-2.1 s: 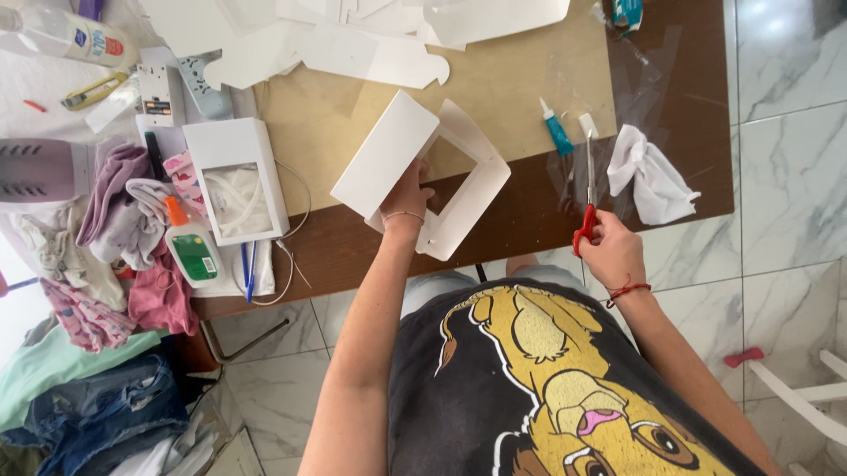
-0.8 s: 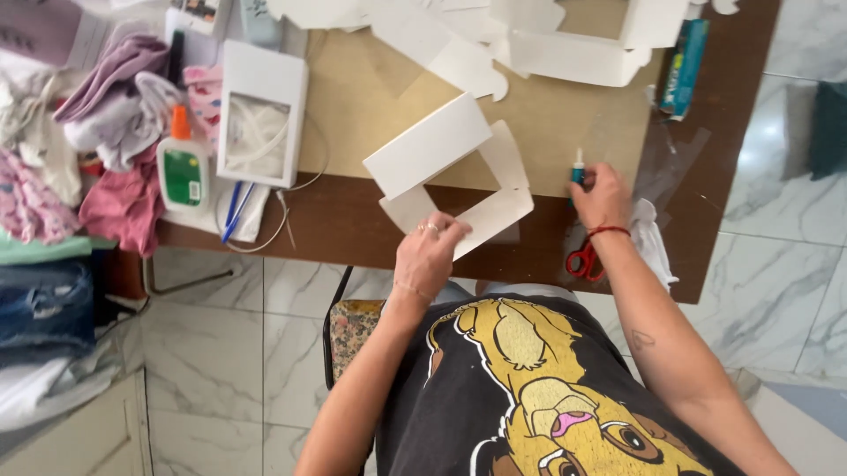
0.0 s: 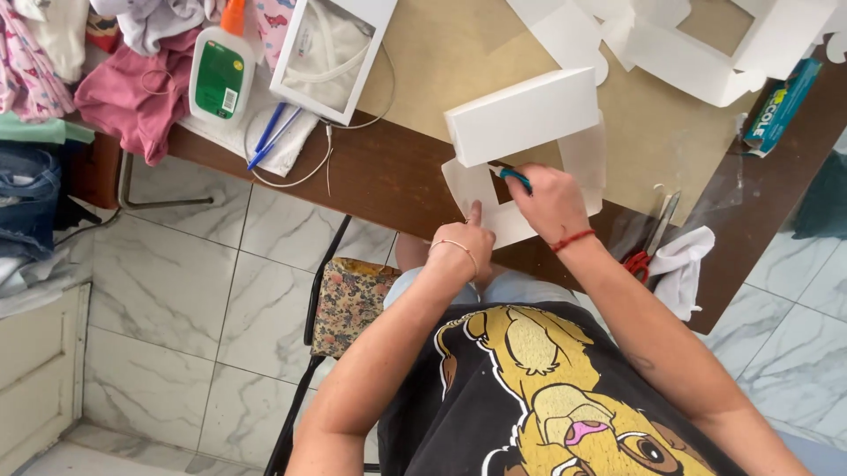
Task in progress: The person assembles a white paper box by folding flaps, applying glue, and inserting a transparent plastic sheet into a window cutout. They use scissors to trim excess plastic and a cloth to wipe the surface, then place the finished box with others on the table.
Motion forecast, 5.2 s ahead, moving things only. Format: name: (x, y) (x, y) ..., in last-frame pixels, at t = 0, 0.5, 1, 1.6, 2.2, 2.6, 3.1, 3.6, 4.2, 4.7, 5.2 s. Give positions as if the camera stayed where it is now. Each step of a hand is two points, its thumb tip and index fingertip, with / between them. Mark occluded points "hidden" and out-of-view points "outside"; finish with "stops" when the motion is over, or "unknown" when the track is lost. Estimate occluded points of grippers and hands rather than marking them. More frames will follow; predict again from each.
small teal glue tube: (513, 177) (501, 170) (504, 181) (510, 205) (545, 213) (589, 196) (521, 218) (587, 197) (582, 141) (591, 165) (589, 172)
left hand: (480, 261)/(483, 247) (472, 247)/(475, 240) stops
right hand: (509, 178)/(516, 179) (495, 168)/(506, 179) (498, 179)/(514, 195) (500, 201)/(513, 215) (538, 213)/(537, 215) (586, 197)/(584, 195) (515, 218)/(515, 219) (584, 197)/(583, 195) (580, 140)/(582, 146) (585, 166)/(584, 169) (579, 171)/(580, 169)

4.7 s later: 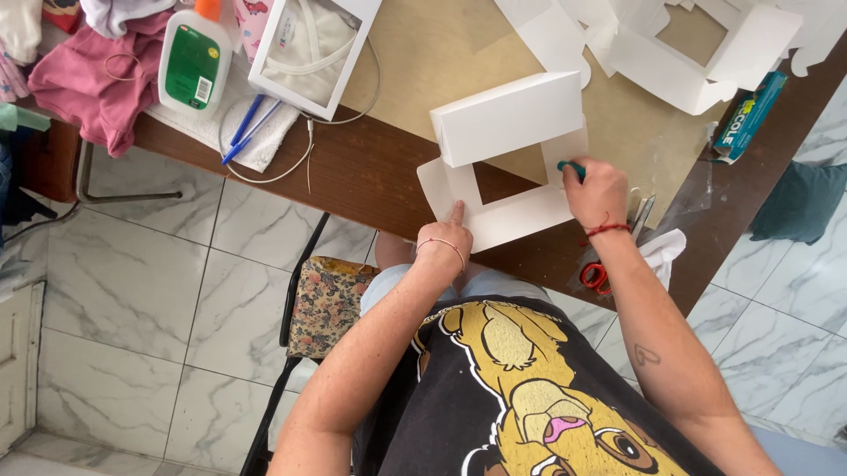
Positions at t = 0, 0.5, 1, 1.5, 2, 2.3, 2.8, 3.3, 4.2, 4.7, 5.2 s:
white paper window box: (506, 156) (505, 157) (505, 157) (505, 157) (505, 159) (507, 157) (530, 159) (530, 159) (521, 159) stops
small teal glue tube: (572, 168) (571, 174) (506, 162) (571, 142) (574, 178) (594, 184) (626, 202) (633, 197) stops
clear plastic sheet: hidden hidden hidden hidden hidden hidden (533, 261) (566, 243) (520, 172) stops
left hand: (454, 247)/(454, 238) (453, 249)/(453, 239) (453, 248)/(454, 240) (454, 249)/(453, 239) (453, 251)/(453, 239) (449, 249)/(455, 244) (495, 256)/(492, 247) (543, 243)/(519, 240) (480, 208)/(479, 184) (481, 204)/(476, 186) (478, 204)/(473, 179)
right hand: (567, 168)/(565, 171) (561, 173)/(562, 172) (498, 154)/(512, 178) (569, 142)/(569, 159) (572, 177)/(569, 180) (586, 184)/(586, 181) (618, 202)/(627, 194) (587, 231)/(580, 220) (555, 173)/(561, 153) stops

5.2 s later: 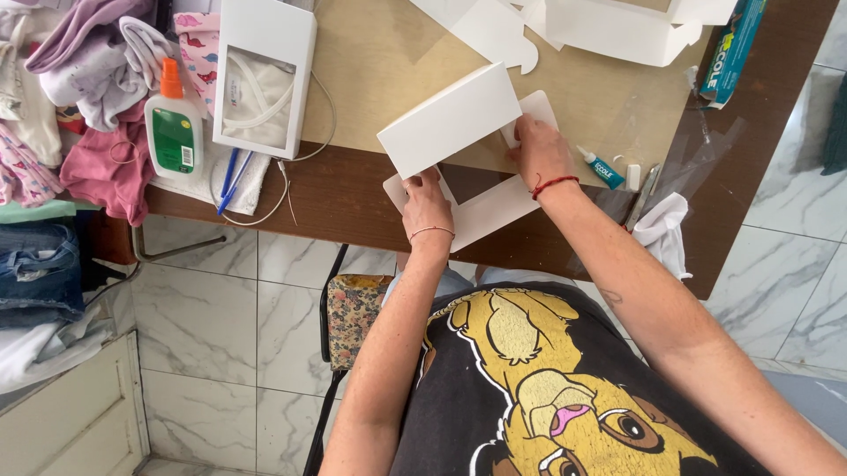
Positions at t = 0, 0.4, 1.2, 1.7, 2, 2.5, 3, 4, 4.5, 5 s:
white wiping cloth: (663, 233) (663, 233) (663, 233) (663, 233) (663, 233) (663, 233) (663, 233) (520, 199) (506, 182) (478, 181)
left hand: (447, 205)/(435, 183) (441, 199)/(438, 172) (436, 193)/(443, 175) (444, 189)/(447, 168) (445, 186)/(447, 168) (445, 184)/(447, 164) (441, 199)/(447, 171) (438, 185)/(438, 171) (448, 200)/(447, 185) (485, 252)/(474, 218)
right hand: (516, 154)/(521, 139) (517, 155)/(521, 143) (520, 136)/(513, 137) (486, 158)/(484, 151) (510, 162)/(501, 138) (513, 169)/(503, 154) (621, 180)/(639, 170) (461, 206)/(457, 200) (510, 189)/(511, 184) (436, 187)/(437, 181)

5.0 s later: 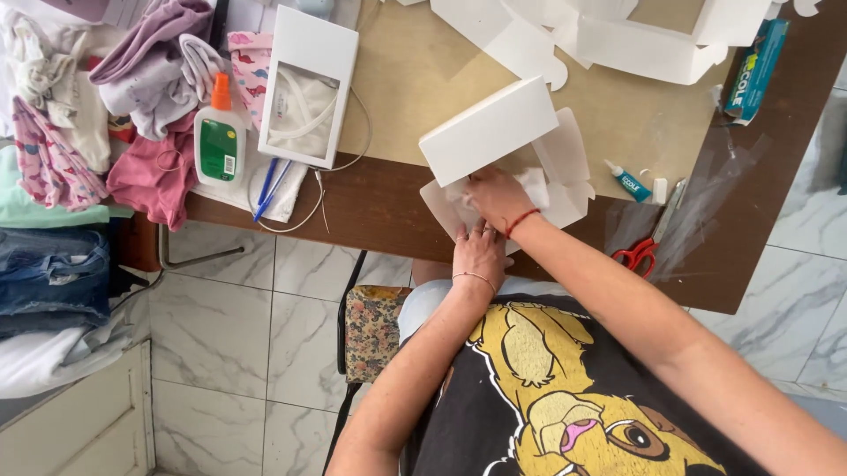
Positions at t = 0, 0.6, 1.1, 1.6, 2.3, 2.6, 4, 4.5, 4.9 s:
white paper window box: (506, 163) (506, 164) (506, 162) (504, 173) (508, 180) (509, 173) outside outside outside
white wiping cloth: (510, 193) (511, 187) (558, 211) (606, 236) (721, 224) (738, 251) stops
clear plastic sheet: hidden hidden hidden hidden (510, 184) (507, 184) (466, 5) outside outside
left hand: (515, 263)/(504, 229) (507, 247)/(505, 233) (498, 220)/(486, 195) (514, 232)/(504, 211) (432, 234)/(422, 197) (417, 235)/(411, 195) outside outside outside
right hand: (466, 199)/(468, 192) (471, 185)/(469, 181) (542, 143)/(543, 136) (603, 218)/(604, 205) (703, 236)/(736, 213) (667, 232)/(691, 204) outside outside (441, 41)/(466, 13)

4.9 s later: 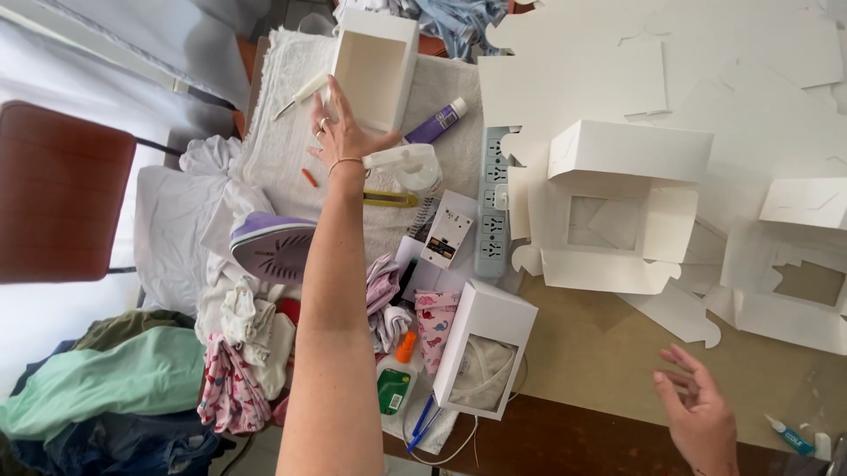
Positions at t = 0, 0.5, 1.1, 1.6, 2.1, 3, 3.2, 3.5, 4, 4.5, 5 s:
white paper window box: (372, 71) (298, 44) outside outside outside outside (680, 458) (641, 432) (674, 457) (663, 441) (643, 429)
clear plastic sheet: hidden hidden hidden hidden hidden outside outside (671, 469) outside (661, 475) (645, 464)
left hand: (398, 134)/(327, 78) (359, 127)/(292, 92) outside outside outside outside outside outside/(652, 443) (677, 472)/(684, 462) outside/(643, 471) (615, 469)/(589, 440)
right hand: (658, 377)/(673, 346) (682, 423)/(689, 386) outside outside outside outside/(762, 446) (760, 457)/(712, 414) (817, 420)/(802, 402) outside (671, 463)/(666, 458) (667, 457)/(668, 452)

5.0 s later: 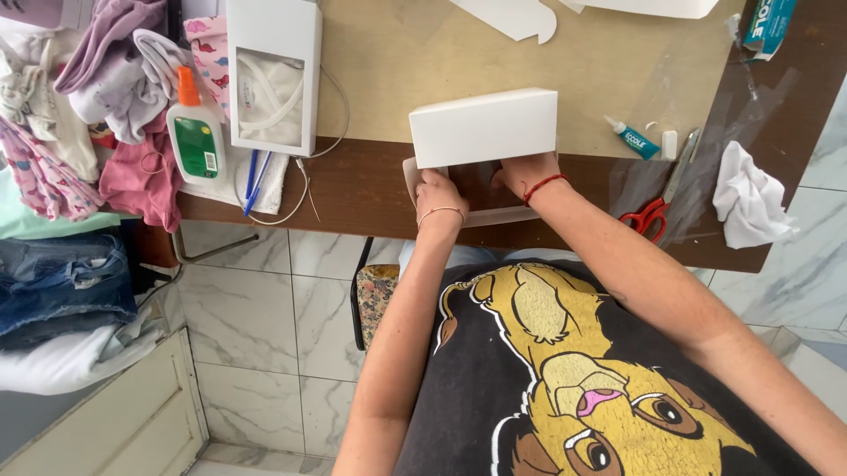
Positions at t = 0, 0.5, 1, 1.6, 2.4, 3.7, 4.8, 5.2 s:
small teal glue tube: (635, 140) (635, 140) (635, 140) (635, 140) (635, 140) (478, 170) (475, 155) (471, 164)
clear plastic sheet: (476, 185) (474, 180) (479, 180) (486, 188) (459, 164) (324, 213) (373, 160) (372, 159)
left hand: (459, 205)/(435, 183) (463, 202)/(437, 177) (428, 205)/(426, 174) (424, 210)/(418, 162) (438, 186)/(435, 187) (337, 227)/(268, 244) (407, 197)/(396, 173) (409, 197)/(398, 171)
right hand: (481, 160)/(485, 159) (483, 163)/(493, 162) (487, 162)/(503, 163) (500, 188)/(506, 173) (639, 148)/(645, 146) (458, 183)/(459, 174) (442, 164)/(461, 163) (444, 176)/(451, 175)

